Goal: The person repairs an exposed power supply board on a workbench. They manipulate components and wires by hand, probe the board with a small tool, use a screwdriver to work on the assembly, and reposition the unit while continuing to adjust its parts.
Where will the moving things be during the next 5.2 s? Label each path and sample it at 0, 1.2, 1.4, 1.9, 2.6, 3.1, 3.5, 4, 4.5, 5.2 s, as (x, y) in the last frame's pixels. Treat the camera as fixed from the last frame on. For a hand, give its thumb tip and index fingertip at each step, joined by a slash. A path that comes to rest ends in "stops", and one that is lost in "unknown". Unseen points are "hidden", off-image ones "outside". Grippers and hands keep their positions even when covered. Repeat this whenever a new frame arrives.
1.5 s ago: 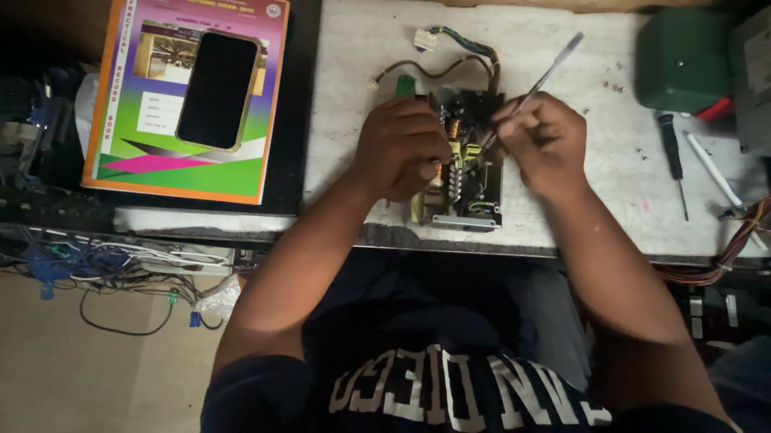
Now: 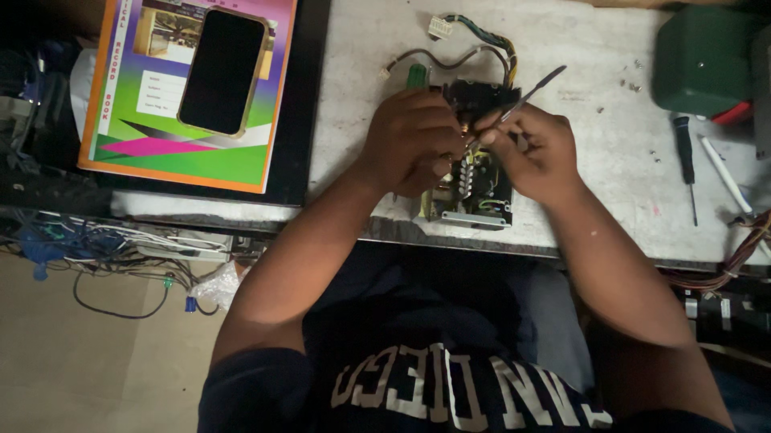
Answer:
thin metal pry tool: (516, 107) (508, 95) (574, 47) (603, 33) (590, 34) (571, 51) (551, 67) (531, 78) (522, 78) (523, 85)
left hand: (461, 162)/(451, 154) (490, 134)/(480, 124) (494, 122)/(481, 118) (494, 108)/(480, 109) (500, 100)/(482, 103) (484, 108)/(471, 111) (465, 120)/(454, 123) (449, 134)/(440, 135) (439, 135)/(433, 135) (448, 150)/(430, 144)
right hand: (487, 132)/(485, 128) (509, 83)/(512, 91) (564, 49)/(558, 57) (579, 50)/(576, 52) (564, 54)/(562, 55) (547, 72)/(547, 71) (527, 85)/(527, 85) (510, 97)/(508, 96) (502, 95)/(504, 96) (502, 99)/(507, 98)

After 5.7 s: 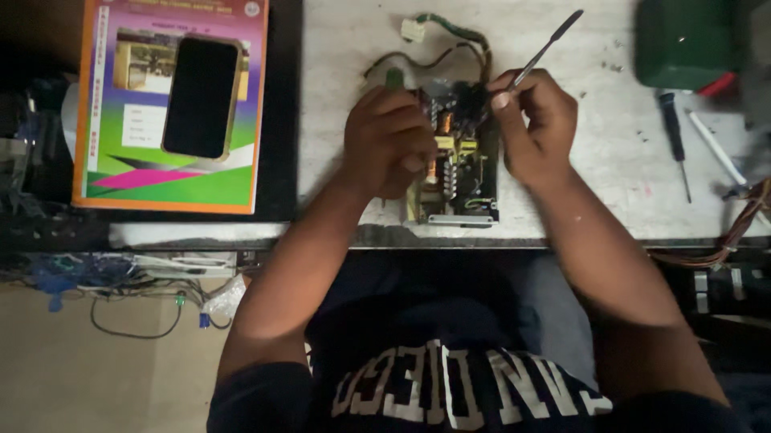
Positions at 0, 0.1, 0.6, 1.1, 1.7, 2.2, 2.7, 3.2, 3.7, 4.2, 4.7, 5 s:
thin metal pry tool: (522, 75) (520, 74) (497, 85) (485, 86) (481, 78) (483, 89) (491, 97) (493, 104) (489, 110) (471, 112) stops
left hand: (437, 156)/(428, 151) (434, 158)/(425, 153) (425, 166)/(410, 158) (414, 164)/(404, 156) (405, 154)/(399, 149) (402, 163)/(393, 158) (412, 173)/(406, 166) (418, 176)/(409, 169) (413, 179)/(408, 175) stops
right hand: (502, 94)/(502, 94) (499, 97)/(500, 96) (482, 104)/(477, 102) (471, 104)/(467, 100) (466, 97)/(465, 100) (466, 105)/(468, 105) (473, 112)/(475, 116) (477, 121)/(480, 126) (473, 124)/(474, 120) (464, 120)/(466, 120) stops

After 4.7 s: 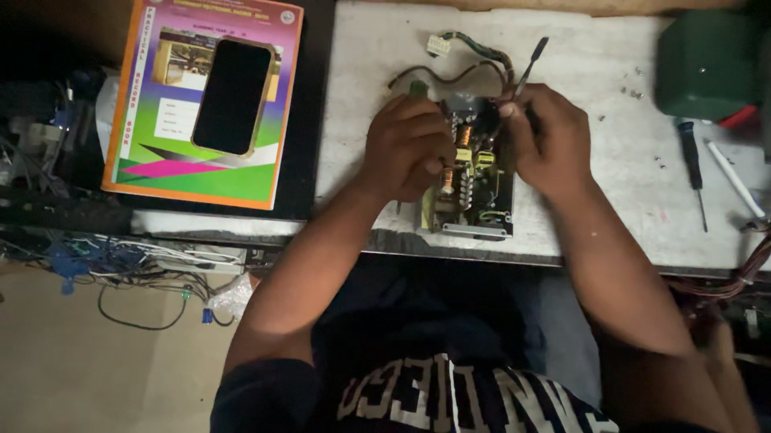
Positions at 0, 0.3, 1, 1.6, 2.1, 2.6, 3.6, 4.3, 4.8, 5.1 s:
left hand: (453, 163)/(443, 159) (453, 163)/(442, 160) (435, 124)/(431, 133) (435, 116)/(432, 124) (434, 115)/(431, 126) (434, 113)/(431, 124) (436, 114)/(432, 127) (434, 120)/(430, 129) stops
right hand: (511, 107)/(513, 107) (508, 110)/(509, 109) (507, 100)/(511, 103) (503, 102)/(500, 102) (496, 109)/(494, 103) (496, 107)/(494, 102) (498, 107)/(495, 102) (497, 109)/(501, 110) (495, 106)/(510, 126) (494, 111)/(497, 106)

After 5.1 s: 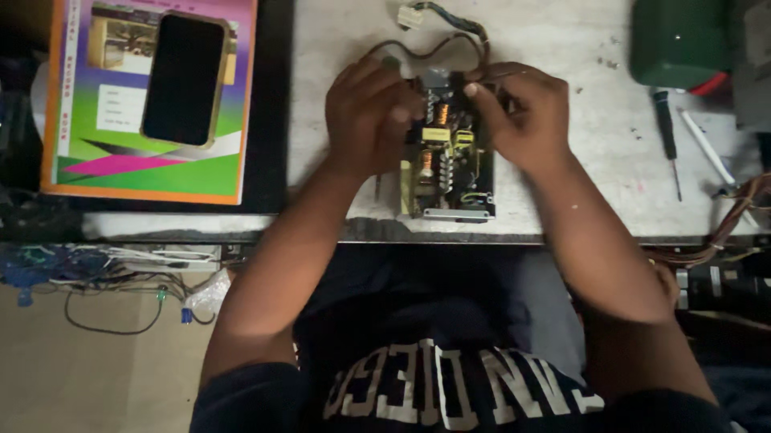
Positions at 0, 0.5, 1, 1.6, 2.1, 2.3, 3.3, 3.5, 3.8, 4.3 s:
left hand: (415, 102)/(409, 111) (412, 97)/(410, 114) (408, 99)/(408, 114) (409, 99)/(403, 113) (408, 97)/(401, 114) (407, 99)/(402, 113) (406, 95)/(401, 111) stops
right hand: (475, 87)/(478, 81) (467, 92)/(469, 84) (464, 90)/(468, 84) (466, 89)/(467, 84) (464, 85)/(469, 88) (464, 86)/(468, 88) (461, 83)/(464, 83) stops

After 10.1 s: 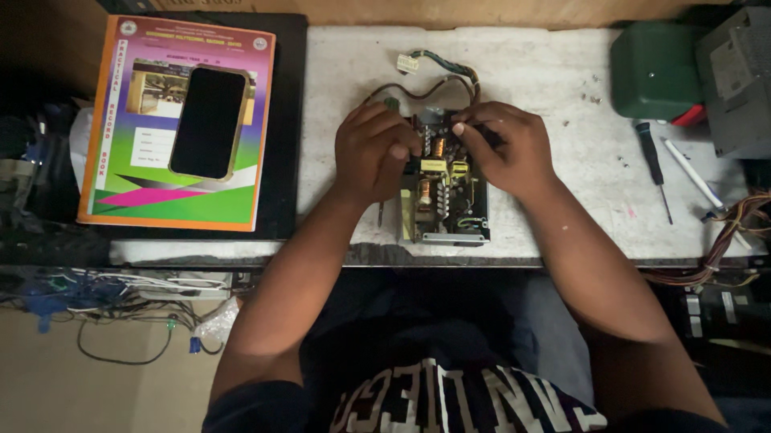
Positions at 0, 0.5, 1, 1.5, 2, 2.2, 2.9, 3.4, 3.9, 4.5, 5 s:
thin metal pry tool: (477, 123) (478, 122) (478, 124) (478, 126) (478, 125) (477, 123) (476, 125) (476, 125) (477, 122) (493, 113) (491, 113)
right hand: (460, 128)/(461, 123) (461, 128)/(463, 123) (461, 128)/(462, 123) (459, 129)/(461, 121) (460, 129)/(461, 124) (458, 128)/(461, 122) (460, 129)/(460, 122) (459, 127)/(460, 122) (460, 127)/(460, 122) (474, 119)/(481, 126) (472, 122)/(478, 127)

